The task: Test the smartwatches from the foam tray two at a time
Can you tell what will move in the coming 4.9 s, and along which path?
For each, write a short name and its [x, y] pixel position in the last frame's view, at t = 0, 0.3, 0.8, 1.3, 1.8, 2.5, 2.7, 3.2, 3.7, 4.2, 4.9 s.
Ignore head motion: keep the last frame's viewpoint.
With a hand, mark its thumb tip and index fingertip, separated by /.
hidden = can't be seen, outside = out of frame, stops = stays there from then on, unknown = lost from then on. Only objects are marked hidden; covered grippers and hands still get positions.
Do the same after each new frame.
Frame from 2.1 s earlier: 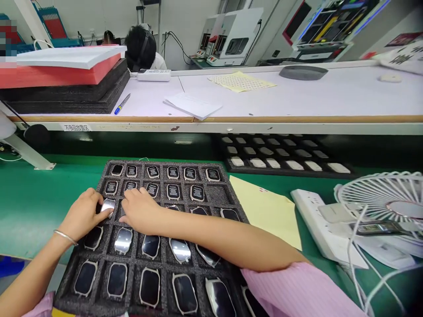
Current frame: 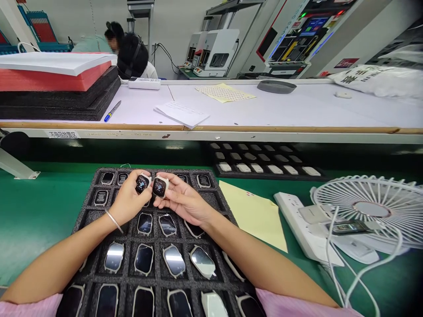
silver smartwatch body: [142, 183] [143, 183] [142, 183] [142, 184] [142, 184] [143, 183] [142, 184] [146, 180] [149, 183] stops
silver smartwatch body: [160, 187] [160, 188] [159, 188] [160, 187] [160, 187] [160, 187] [159, 187] [167, 181] [167, 183] stops
left hand: [152, 188]/[149, 176] [152, 188]/[149, 176] [152, 188]/[149, 175] [152, 188]/[150, 175] [152, 189]/[150, 175] [152, 187]/[149, 175] [152, 188]/[150, 175] [148, 174]/[148, 169] [153, 184]/[151, 175] stops
right hand: [165, 193]/[158, 176] [165, 194]/[158, 177] [164, 194]/[158, 177] [165, 194]/[159, 177] [164, 194]/[159, 177] [164, 194]/[159, 177] [164, 194]/[159, 178] [169, 180]/[164, 173] [165, 187]/[163, 174] stops

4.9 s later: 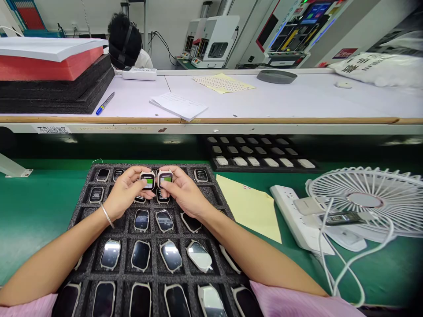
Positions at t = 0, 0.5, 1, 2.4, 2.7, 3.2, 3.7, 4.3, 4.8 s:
silver smartwatch body: [147, 181] [148, 183] [147, 181] [133, 176] [143, 179] [138, 173] [141, 174] [147, 176] [147, 176]
left hand: [150, 180]/[149, 173] [149, 184]/[151, 174] [149, 181]/[149, 173] [146, 190]/[137, 158] [156, 187]/[147, 166] [150, 182]/[143, 163] [152, 185]/[144, 162] [153, 185]/[150, 163] [151, 187]/[150, 163]

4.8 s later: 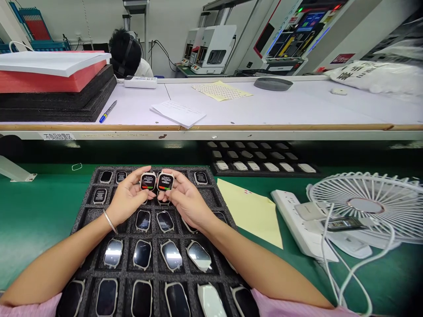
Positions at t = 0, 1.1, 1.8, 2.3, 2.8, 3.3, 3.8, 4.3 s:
silver smartwatch body: [148, 181] [147, 181] [143, 180] [145, 182] [145, 182] [145, 182] [152, 282] [154, 264]
silver smartwatch body: [165, 181] [164, 183] [166, 182] [165, 183] [165, 183] [166, 183] [165, 206] [203, 238]
left hand: [152, 192]/[151, 169] [152, 192]/[150, 170] [148, 183]/[145, 168] stops
right hand: [164, 192]/[163, 172] [163, 192]/[161, 172] [164, 186]/[162, 173] [163, 186]/[161, 173] [163, 188]/[161, 174] [163, 187]/[162, 174] [164, 221]/[160, 187] [214, 266]/[200, 207]

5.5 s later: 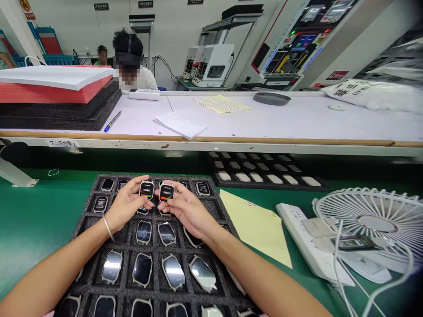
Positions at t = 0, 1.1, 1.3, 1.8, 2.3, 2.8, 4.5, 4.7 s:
silver smartwatch body: [147, 189] [147, 191] [147, 191] [148, 192] [148, 192] [147, 194] [141, 229] [148, 200]
silver smartwatch body: [167, 192] [167, 193] [167, 193] [166, 193] [166, 193] [167, 194] hidden [186, 244]
left hand: [151, 197]/[149, 178] [152, 198]/[151, 180] [152, 198]/[150, 180] [153, 199]/[151, 180] [152, 199]/[151, 181] [154, 195]/[151, 184] [152, 265]/[146, 199] [157, 215]/[154, 183]

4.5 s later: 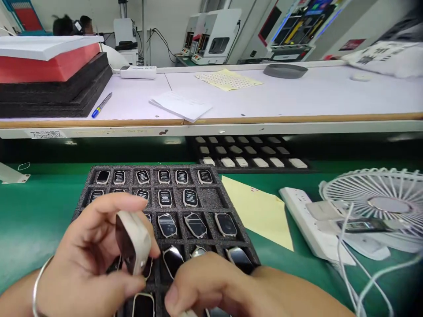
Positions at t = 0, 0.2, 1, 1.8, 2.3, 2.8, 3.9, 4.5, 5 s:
silver smartwatch body: [133, 241] [144, 196] [147, 185] [148, 188] [148, 198] [148, 199] [151, 183] [152, 187] [147, 172]
silver smartwatch body: hidden [191, 251] [168, 183] [170, 185] [172, 196] [172, 198] [172, 183] [174, 184] [173, 170]
left hand: [149, 285]/[138, 203] [155, 212]/[150, 177] [153, 194]/[149, 173] [154, 196]/[150, 175] [154, 210]/[150, 183] [152, 211]/[149, 184] [157, 193]/[151, 170] [154, 188]/[154, 174] [147, 176]/[149, 156]

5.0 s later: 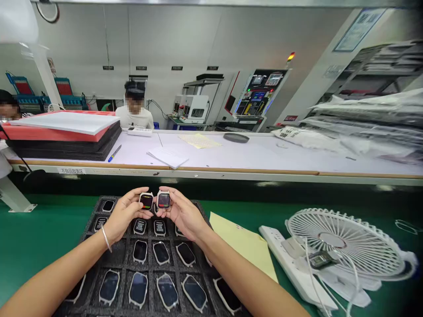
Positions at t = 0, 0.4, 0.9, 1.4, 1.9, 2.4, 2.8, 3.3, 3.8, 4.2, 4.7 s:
silver smartwatch body: [146, 201] [141, 139] [143, 106] [147, 96] [146, 80] [145, 121] [140, 190] [144, 200] [141, 201] [142, 206] [143, 206]
silver smartwatch body: [164, 200] [162, 140] [169, 105] [173, 97] [173, 80] [168, 121] [157, 191] [160, 199] [154, 203] [157, 204] [159, 205]
left hand: [146, 203]/[148, 189] [149, 150]/[142, 122] [150, 120]/[144, 84] [156, 112]/[149, 74] [157, 93]/[147, 57] [156, 132]/[147, 101] [147, 194]/[143, 178] [148, 201]/[147, 188] [144, 206]/[141, 194] [141, 205]/[142, 196] [143, 204]/[144, 197]
right hand: [169, 192]/[160, 189] [167, 130]/[161, 129] [169, 120]/[166, 90] [175, 115]/[170, 80] [173, 96]/[170, 62] [168, 136]/[165, 106] [159, 194]/[151, 181] [159, 201]/[155, 191] [154, 212]/[151, 197] [155, 208]/[154, 196] [154, 204]/[155, 199]

